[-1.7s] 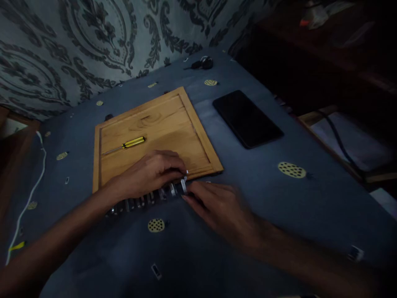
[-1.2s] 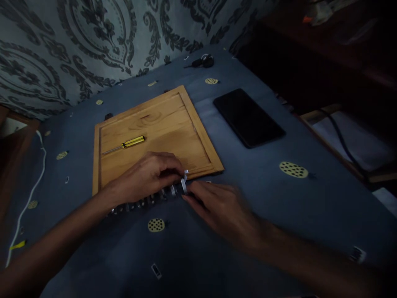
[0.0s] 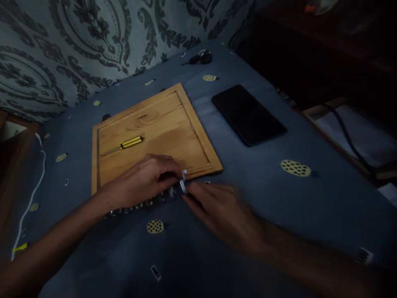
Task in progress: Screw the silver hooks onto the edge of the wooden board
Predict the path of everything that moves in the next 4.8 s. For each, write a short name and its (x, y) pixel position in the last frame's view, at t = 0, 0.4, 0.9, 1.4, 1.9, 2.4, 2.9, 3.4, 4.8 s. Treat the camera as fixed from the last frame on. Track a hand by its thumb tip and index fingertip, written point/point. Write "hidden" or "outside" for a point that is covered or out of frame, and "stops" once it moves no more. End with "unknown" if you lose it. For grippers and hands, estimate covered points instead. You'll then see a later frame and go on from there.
yellow and black screwdriver: (123, 146) (123, 146) (123, 146) (123, 146) (123, 146) (123, 146) (123, 146) (126, 144) (138, 288)
left hand: (177, 177)/(185, 182) (181, 176)/(184, 181) (183, 174)/(183, 179) (182, 172)/(179, 177) (181, 174)/(179, 179) (182, 178)/(177, 181) (182, 173)/(173, 177) (135, 149)/(135, 139) (149, 271)/(158, 245)
right hand: (188, 192)/(189, 203) (188, 191)/(188, 202) (187, 191)/(189, 204) (188, 192)/(189, 204) (189, 192)/(189, 202) (187, 191)/(189, 202) (186, 192)/(188, 201) (186, 192)/(187, 200) (148, 269)/(161, 258)

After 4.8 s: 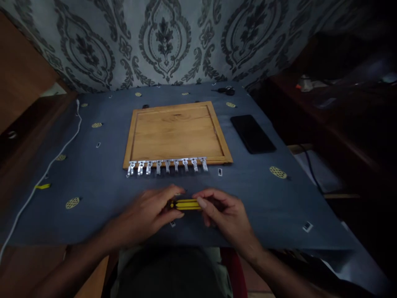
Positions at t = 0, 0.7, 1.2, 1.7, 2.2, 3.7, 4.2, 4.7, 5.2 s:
yellow and black screwdriver: (184, 204) (182, 203) (209, 125) (209, 123) (203, 127) (227, 129) (245, 132) (240, 137) (245, 139)
left hand: (179, 209)/(186, 196) (181, 198)/(183, 199) (211, 125)/(209, 90) (209, 136)/(221, 107) (208, 136)/(225, 110) (219, 130)/(231, 119) (227, 127)/(232, 119) (221, 129)/(225, 119) (222, 132)/(233, 120)
right hand: (193, 194)/(192, 199) (208, 192)/(200, 192) (204, 171)/(207, 169) (206, 170)/(208, 175) (205, 169)/(207, 176) (207, 172)/(208, 172) (189, 197)/(189, 199) (192, 201)/(194, 202) (193, 202)/(194, 202)

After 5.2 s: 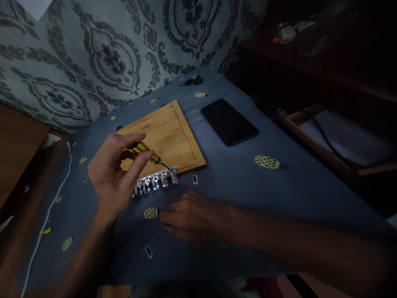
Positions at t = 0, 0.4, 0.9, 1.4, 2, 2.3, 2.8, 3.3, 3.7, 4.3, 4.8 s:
left hand: (148, 150)/(147, 136) (149, 149)/(148, 135) (150, 149)/(142, 140) (149, 150)/(145, 135) (150, 149)/(145, 135) (146, 149)/(142, 136) (158, 122)/(161, 131) (154, 123)/(157, 129) (157, 140)/(147, 148) (158, 149)/(150, 151) (153, 153)/(148, 154)
right hand: (164, 225)/(167, 224) (163, 226)/(166, 222) (162, 224)/(163, 220) (164, 211)/(167, 211) (173, 182)/(175, 183) (174, 182)/(177, 187) (174, 184)/(177, 189) (171, 190)/(178, 194) (175, 220)/(176, 221) (171, 222)/(175, 220) (171, 222)/(176, 220)

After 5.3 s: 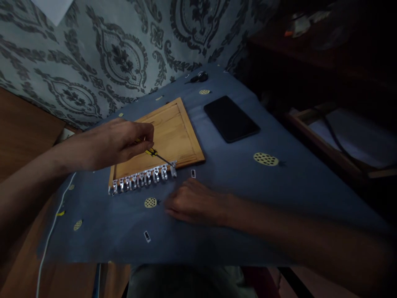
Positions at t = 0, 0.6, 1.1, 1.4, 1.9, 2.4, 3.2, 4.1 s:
left hand: (150, 144)/(145, 148) (164, 144)/(155, 144) (164, 142)/(154, 146) (162, 143)/(150, 147) (158, 148)/(150, 148) (155, 150)/(150, 149) (154, 148)/(148, 151) (149, 152)/(149, 156)

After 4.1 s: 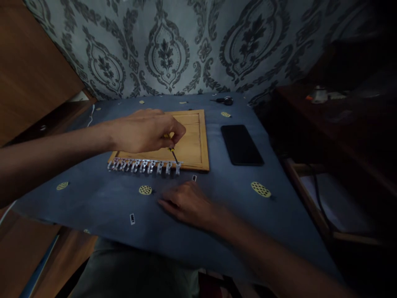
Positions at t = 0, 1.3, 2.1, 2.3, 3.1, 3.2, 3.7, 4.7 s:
left hand: (170, 143)/(168, 146) (175, 146)/(174, 140) (173, 145)/(174, 139) (179, 144)/(171, 141) (172, 145)/(177, 145) (173, 147)/(178, 146) (172, 147)/(173, 145) (169, 148)/(164, 152)

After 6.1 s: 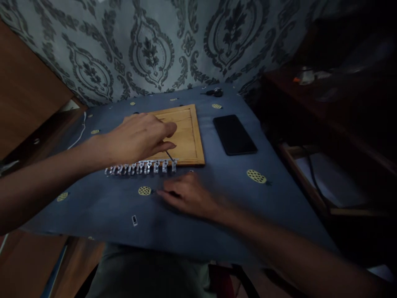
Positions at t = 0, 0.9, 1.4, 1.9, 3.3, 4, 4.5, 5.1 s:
yellow and black screwdriver: (166, 151) (168, 149) (167, 147) (167, 146) (139, 144) (138, 145) (142, 146) (148, 133)
left hand: (172, 145)/(166, 141) (149, 65)/(183, 120) (142, 81)/(171, 132) (150, 269)/(189, 293) (167, 218)/(175, 220) (172, 220)/(172, 221) (172, 222)/(176, 222) (153, 166)/(157, 173)
right hand: (159, 191)/(169, 198) (147, 152)/(166, 159) (145, 153)/(164, 159) (155, 147)/(163, 141) (135, 101)/(142, 126) (129, 121)/(153, 148) (139, 110)/(159, 144) (154, 93)/(151, 124)

